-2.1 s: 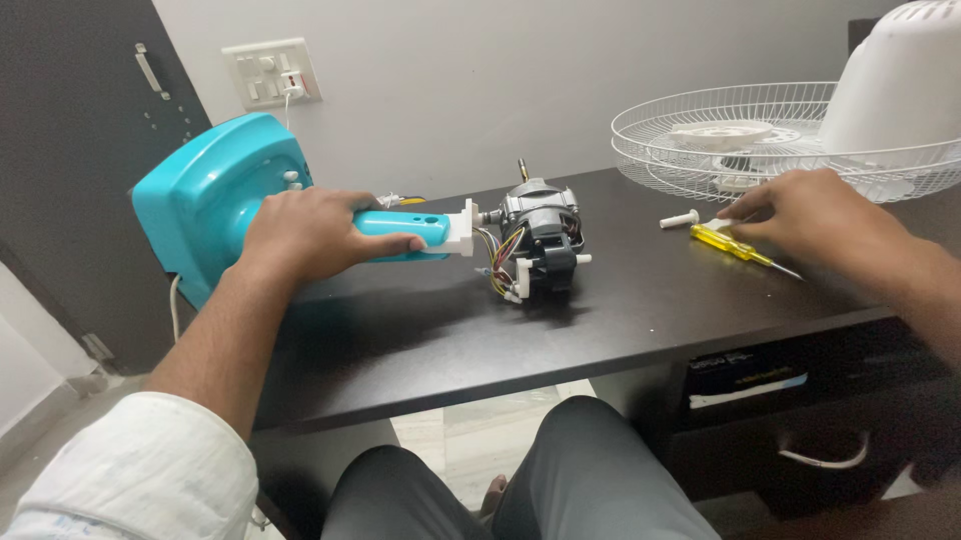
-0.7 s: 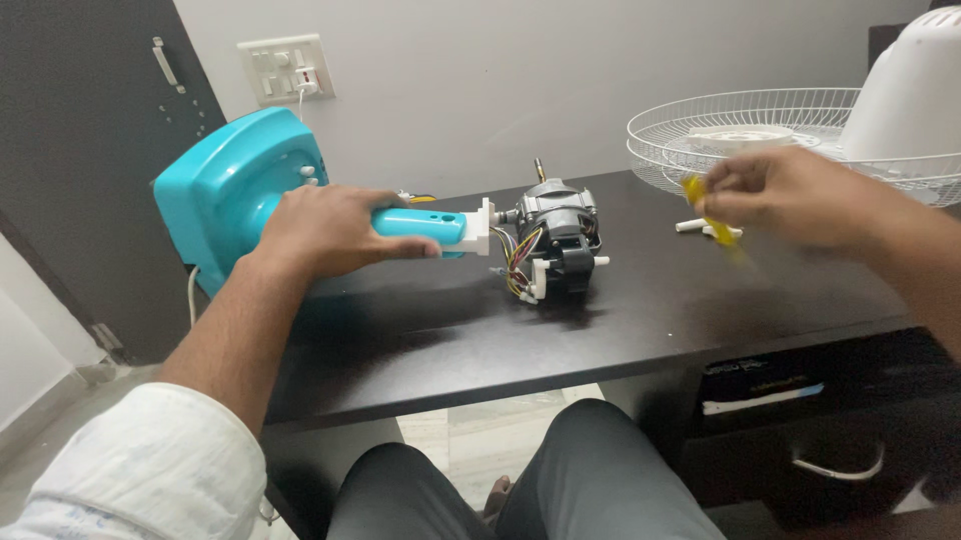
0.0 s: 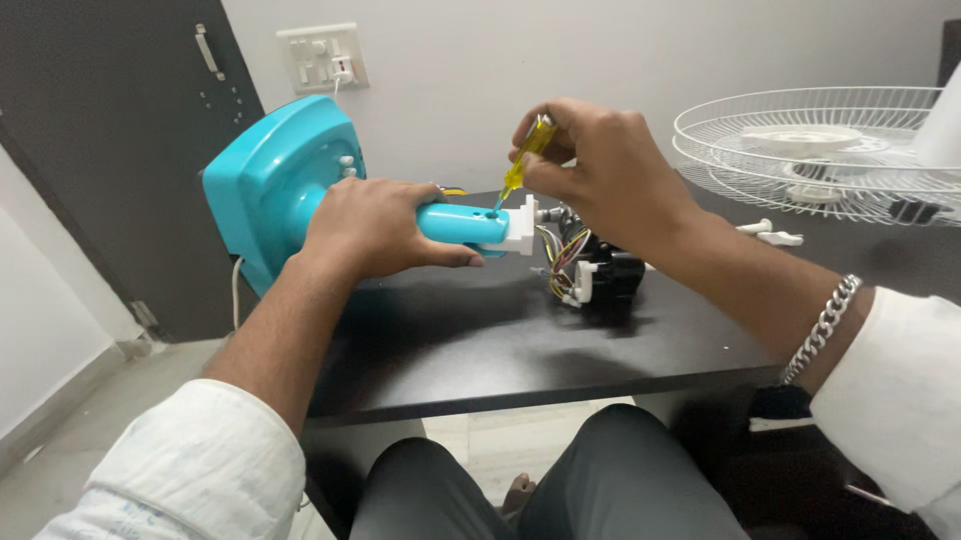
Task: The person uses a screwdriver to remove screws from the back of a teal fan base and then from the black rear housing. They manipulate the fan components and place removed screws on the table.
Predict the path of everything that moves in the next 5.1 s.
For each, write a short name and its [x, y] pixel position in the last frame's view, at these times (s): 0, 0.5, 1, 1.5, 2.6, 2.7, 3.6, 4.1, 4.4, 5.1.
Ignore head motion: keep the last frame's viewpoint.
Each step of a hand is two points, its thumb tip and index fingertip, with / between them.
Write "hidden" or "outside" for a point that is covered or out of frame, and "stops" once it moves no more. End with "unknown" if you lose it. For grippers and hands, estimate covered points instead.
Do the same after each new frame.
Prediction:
yellow screwdriver: [522, 162] [519, 152] [506, 148] [502, 145] [487, 145] [488, 148] [493, 150] [498, 146] [491, 142] [494, 138]
left hand: [478, 277]/[432, 200] [480, 278]/[432, 201] [481, 242]/[449, 198] [516, 165]/[525, 150] [501, 161]/[506, 148] [508, 145]/[524, 131] [508, 164]/[505, 127] [505, 154]/[496, 99] [518, 165]/[487, 87] [505, 155]/[494, 84]
right hand: [527, 164]/[524, 145] [517, 142]/[520, 127] [483, 147]/[484, 99] [477, 111]/[474, 41] [480, 100]/[476, 83] [485, 101]/[474, 88] [477, 106]/[464, 95] [490, 118]/[469, 91] [482, 117]/[466, 71] [472, 110]/[458, 76]

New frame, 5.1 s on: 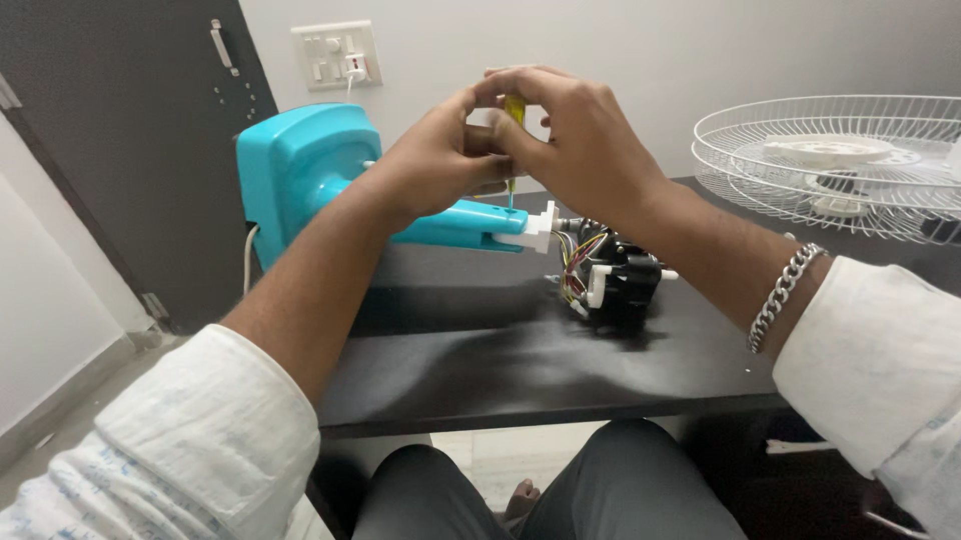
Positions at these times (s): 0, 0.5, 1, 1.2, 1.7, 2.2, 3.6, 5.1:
yellow screwdriver: [514, 144] [519, 140] [519, 150] [523, 146] [520, 146] [528, 139] [538, 137] [522, 140]
left hand: [524, 161]/[515, 91] [528, 164]/[499, 89] [526, 171]/[509, 106] [539, 174]/[506, 95] [526, 171]/[517, 108] [525, 163]/[519, 103] [518, 256]/[488, 204] [510, 287]/[473, 300]
right hand: [493, 116]/[480, 82] [502, 116]/[496, 91] [498, 116]/[485, 97] [501, 129]/[488, 91] [495, 119]/[496, 96] [507, 117]/[494, 72] [521, 138]/[535, 86] [501, 141]/[504, 56]

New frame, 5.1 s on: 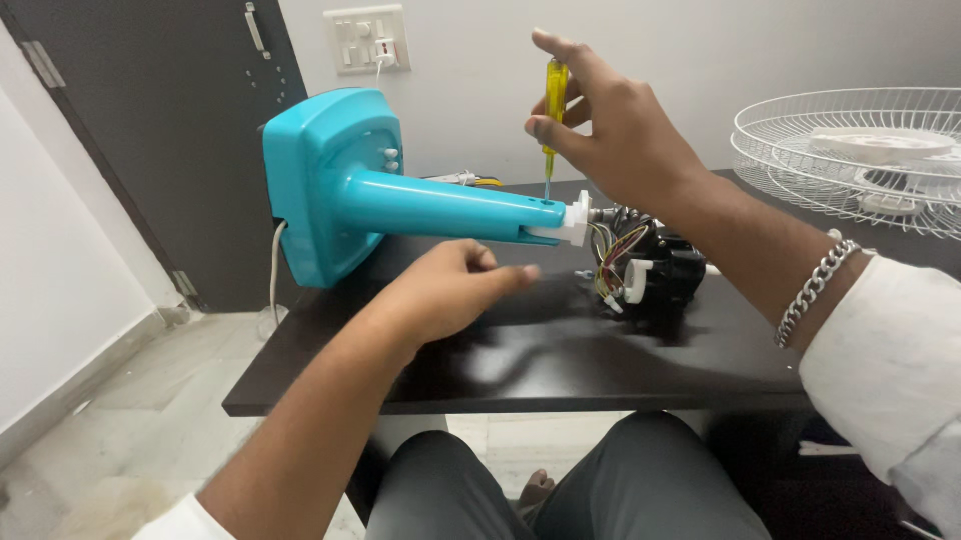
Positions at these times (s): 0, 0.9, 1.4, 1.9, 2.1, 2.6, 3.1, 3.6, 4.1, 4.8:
yellow screwdriver: [553, 123] [623, 138] [688, 156] [843, 223] [917, 228] [831, 258] [783, 236] [782, 299] [780, 294] [805, 293]
small metal nut: hidden hidden hidden hidden [898, 245] [814, 283] [805, 288] stops
left hand: [534, 278]/[495, 290] [516, 301]/[507, 291] [609, 169]/[614, 157] [666, 169]/[660, 135] [638, 160]/[628, 135] [525, 166]/[512, 141] [497, 185]/[482, 162] [492, 174]/[481, 154] [498, 168]/[488, 149] [548, 255]/[536, 272]
right hand: [530, 124]/[536, 33] [573, 147]/[571, 149] [615, 157]/[598, 181] [777, 247]/[797, 256] [841, 253]/[848, 240] [797, 294]/[806, 268] [743, 229]/[763, 189] [777, 318]/[769, 296] [794, 306]/[776, 276] [683, 205]/[697, 198]

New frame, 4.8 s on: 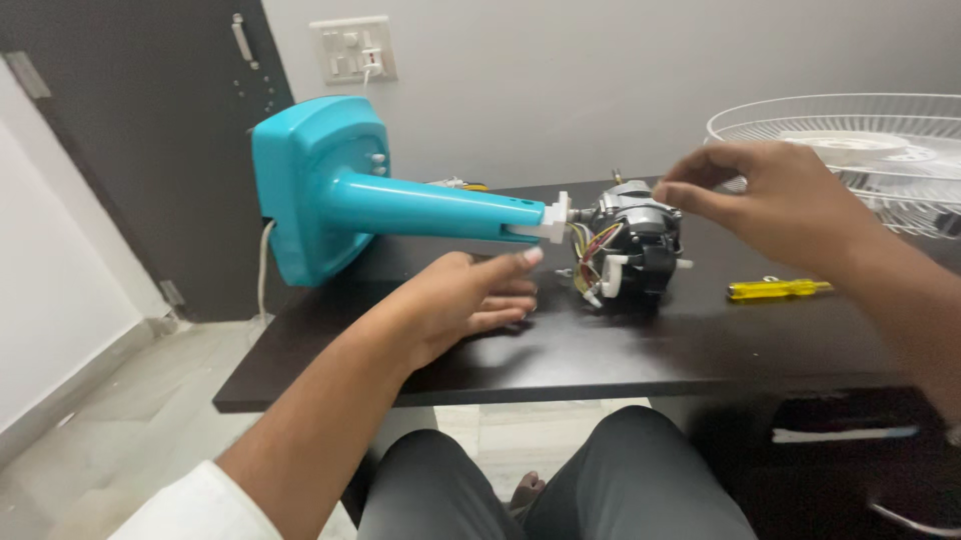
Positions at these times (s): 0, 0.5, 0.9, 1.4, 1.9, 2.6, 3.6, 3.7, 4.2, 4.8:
brass-coloured bolt: hidden hidden hidden [534, 197] [538, 184] [544, 165] [768, 236] [792, 244] [784, 252] [714, 167]
left hand: [531, 253]/[521, 271] [496, 181]/[510, 207] [508, 185]/[511, 207] [517, 191]/[508, 209] [520, 195]/[509, 214] [548, 214]/[537, 234] [728, 264]/[782, 264] [721, 262]/[779, 266] [728, 268]/[756, 267] [601, 140]/[597, 127]
right hand: [660, 203]/[674, 196] [558, 245]/[556, 196] [555, 244]/[542, 186] [547, 234]/[539, 195] [533, 205]/[530, 192] [549, 157]/[550, 152] [804, 262]/[810, 253] [801, 266]/[807, 257] [797, 275]/[799, 264] [717, 193]/[732, 185]

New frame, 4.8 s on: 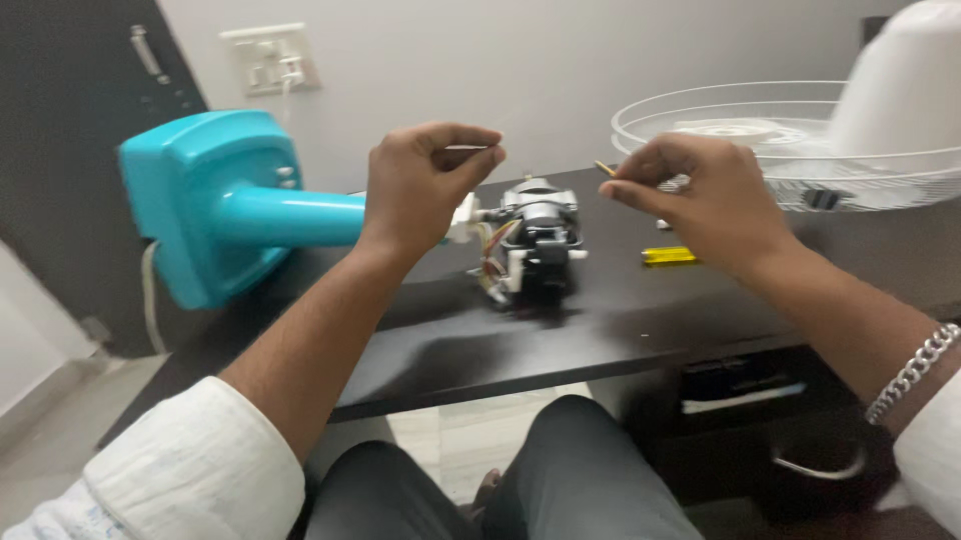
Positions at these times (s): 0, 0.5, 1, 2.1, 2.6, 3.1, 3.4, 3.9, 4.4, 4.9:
brass-coloured bolt: [605, 170] [415, 219] [424, 211] [436, 213] [438, 217] [436, 209] [434, 203] [436, 204] [431, 206] [427, 208]
left hand: [499, 152]/[496, 139] [412, 204]/[410, 189] [417, 214]/[416, 203] [418, 210]/[407, 179] [423, 210]/[427, 203] [428, 215]/[420, 186] [403, 199]/[373, 159] [421, 222]/[392, 163] [421, 211]/[401, 171] [432, 218]/[412, 177]
right hand: [610, 193]/[624, 184] [425, 229]/[423, 211] [436, 223]/[442, 215] [439, 222]/[446, 194] [441, 226]/[447, 212] stops

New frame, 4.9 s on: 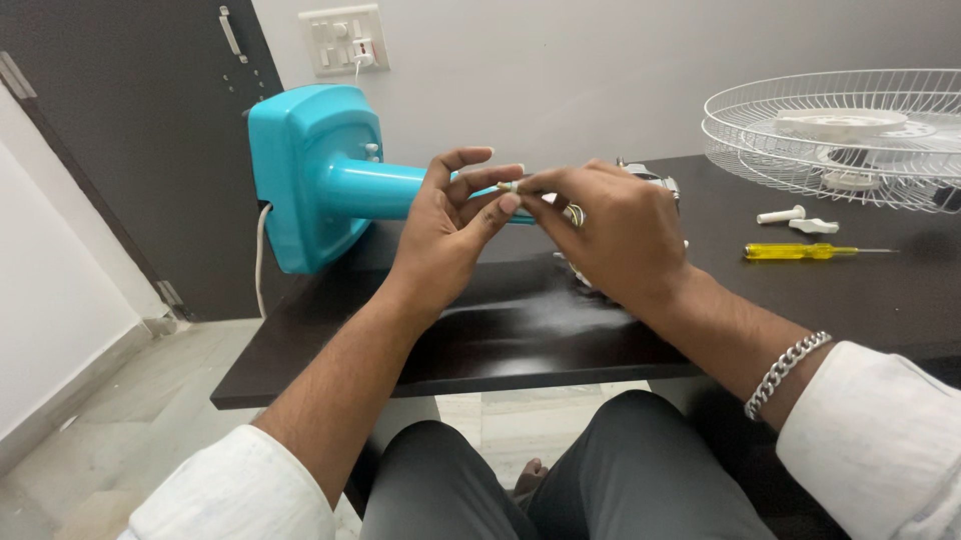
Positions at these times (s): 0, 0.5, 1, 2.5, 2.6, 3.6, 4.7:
small metal nut: [512, 186] [512, 196] [514, 195] [514, 193] [514, 192] [514, 191] [607, 140]
brass-coloured bolt: [508, 186] [515, 196] [520, 198] [524, 195] [523, 193] [524, 193] [605, 139]
left hand: [512, 196]/[491, 153] [506, 191]/[478, 153] [498, 188]/[459, 155] [492, 183]/[452, 176] [493, 185]/[453, 176] [496, 183]/[453, 173] [593, 144]/[556, 115]
right hand: [519, 201]/[529, 185] [522, 206]/[534, 192] [513, 218]/[513, 188] [521, 207]/[519, 179] [523, 205]/[525, 171] [521, 207]/[520, 185] [611, 155]/[611, 134]

